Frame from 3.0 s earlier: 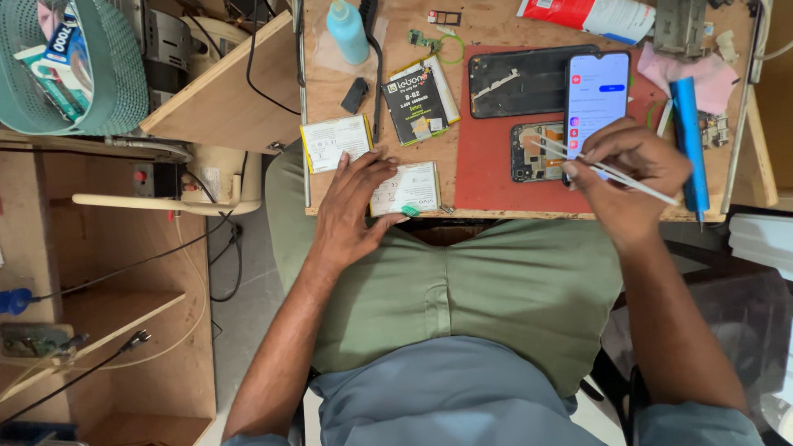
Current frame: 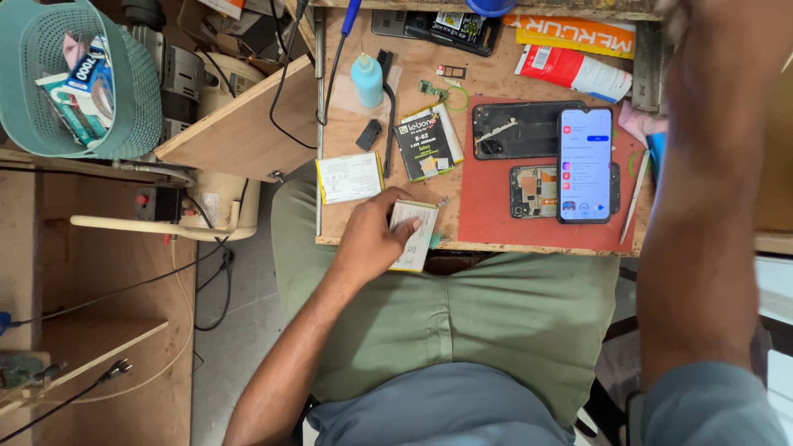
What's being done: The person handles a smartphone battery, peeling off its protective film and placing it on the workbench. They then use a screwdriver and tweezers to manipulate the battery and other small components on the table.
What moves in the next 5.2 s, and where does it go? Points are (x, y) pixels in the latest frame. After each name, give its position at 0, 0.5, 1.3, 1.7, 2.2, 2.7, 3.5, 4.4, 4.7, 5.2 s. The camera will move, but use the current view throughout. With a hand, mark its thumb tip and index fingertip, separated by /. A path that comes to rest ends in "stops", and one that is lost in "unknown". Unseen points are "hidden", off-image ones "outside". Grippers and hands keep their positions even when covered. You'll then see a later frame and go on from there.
white phone battery with green pull tab: (413, 234) (429, 245) (422, 252) (421, 252) (421, 252) (421, 253) (420, 256) (402, 253) stops
metal tweezers: hidden (527, 216) (505, 208) (502, 208) (502, 209) (504, 211) (509, 211) (496, 232) stops
left hand: (413, 224)/(407, 206) (433, 234)/(437, 204) (423, 240)/(434, 213) (423, 240)/(434, 213) (421, 242)/(434, 214) (423, 242)/(435, 215) (421, 243)/(435, 217) (401, 244)/(432, 229) stops
right hand: outside/(641, 1) (517, 214)/(526, 209) (494, 209)/(499, 204) (493, 208)/(496, 204) (492, 208)/(495, 205) (492, 209)/(496, 205) (499, 210)/(505, 205) (502, 235)/(504, 225) stops

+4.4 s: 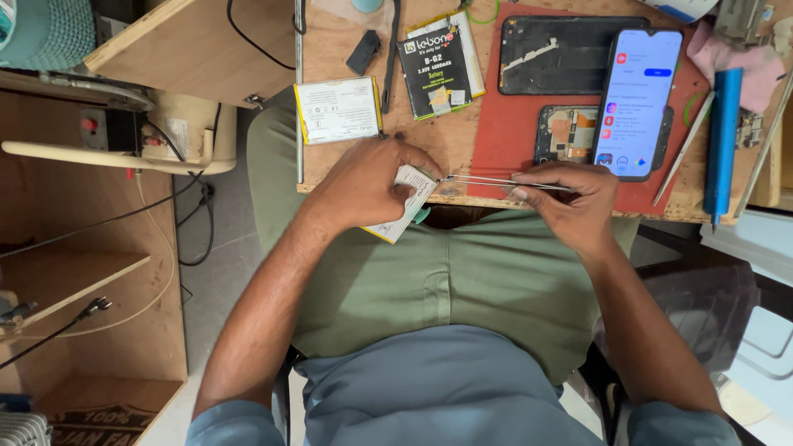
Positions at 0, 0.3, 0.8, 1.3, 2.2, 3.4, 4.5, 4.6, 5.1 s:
white phone battery with green pull tab: (401, 204) (402, 205) (401, 206) (401, 206) (401, 207) (402, 208) (455, 173) (479, 171) (503, 190)
metal tweezers: (512, 183) (513, 184) (512, 184) (510, 184) (512, 182) (546, 165) (553, 172) (578, 168) (600, 172)
left hand: (401, 194)/(439, 178) (402, 195)/(439, 178) (405, 196)/(439, 178) (404, 197)/(440, 179) (403, 198)/(440, 181) (405, 201)/(443, 182) (457, 157)/(480, 140) (468, 153)/(504, 156) (494, 181)/(529, 186)
right hand: (518, 188)/(521, 176) (519, 186)/(520, 174) (519, 187)/(520, 175) (516, 189)/(518, 175) (517, 185)/(518, 172) (550, 169)/(552, 159) (573, 193)/(565, 169) (584, 185)/(585, 165) (585, 181)/(588, 164)

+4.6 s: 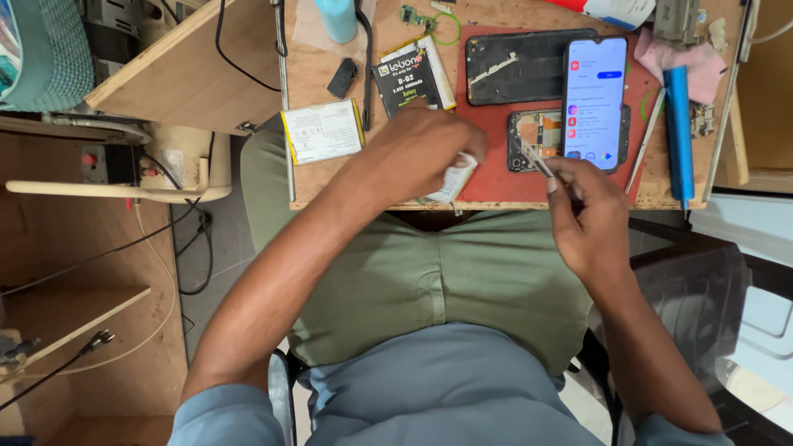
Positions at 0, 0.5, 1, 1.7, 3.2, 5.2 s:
white phone battery with green pull tab: (451, 177) (475, 193) (458, 168) (455, 161) stops
metal tweezers: (544, 167) (565, 169) (475, 180) (475, 155) (469, 152) (520, 155)
left hand: (440, 162)/(472, 161) (466, 185)/(498, 187) (379, 187)/(394, 174) (382, 182)/(386, 164) (398, 168)/(389, 166) outside
right hand: (551, 182)/(550, 163) (552, 179)/(553, 163) (469, 213)/(462, 137) (444, 212)/(487, 130) (453, 182)/(466, 139) (528, 168)/(526, 145)

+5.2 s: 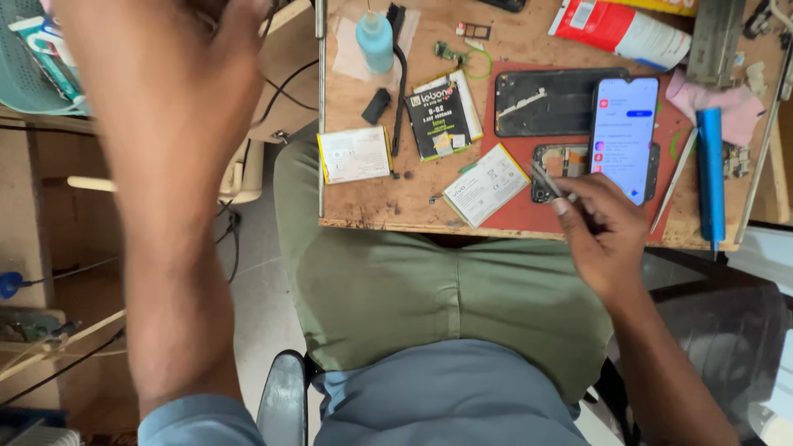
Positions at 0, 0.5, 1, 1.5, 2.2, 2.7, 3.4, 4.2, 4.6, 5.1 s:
metal tweezers: (551, 187) (585, 202) (573, 220) (519, 212) (501, 223) stops
left hand: outside/(227, 9) (350, 238)/(350, 231) (350, 229)/(353, 216) (354, 230)/(354, 214) stops
right hand: (559, 200)/(559, 178) (595, 217)/(593, 188) (553, 216)/(550, 207) (495, 216)/(500, 204) (477, 222)/(480, 211) stops

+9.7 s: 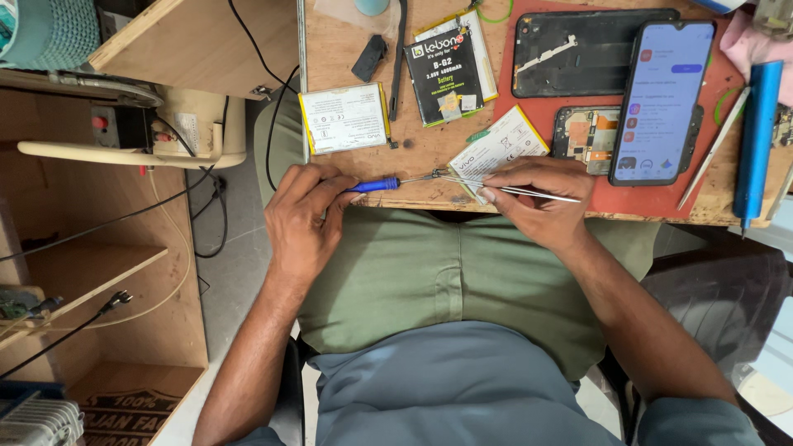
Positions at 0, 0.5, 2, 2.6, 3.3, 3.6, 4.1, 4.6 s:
metal tweezers: (513, 188) (513, 189) (513, 188) (512, 188) (514, 188) (514, 188) (516, 187) (495, 149)
blue-handled screwdriver: (387, 183) (385, 184) (386, 183) (386, 183) (386, 185) (385, 184) (376, 197) (305, 190)
left hand: (352, 195)/(353, 177) (354, 195)/(353, 177) (354, 195)/(353, 177) (352, 196)/(352, 178) (353, 196)/(353, 178) (353, 197)/(352, 178) (342, 205)/(342, 190) (279, 199)/(266, 188)
right hand: (488, 188)/(492, 176) (487, 187)/(491, 175) (487, 188)/(491, 175) (489, 188)/(492, 176) (490, 186)/(493, 176) (489, 186)/(493, 176) (491, 186)/(496, 176) (467, 147)/(473, 137)

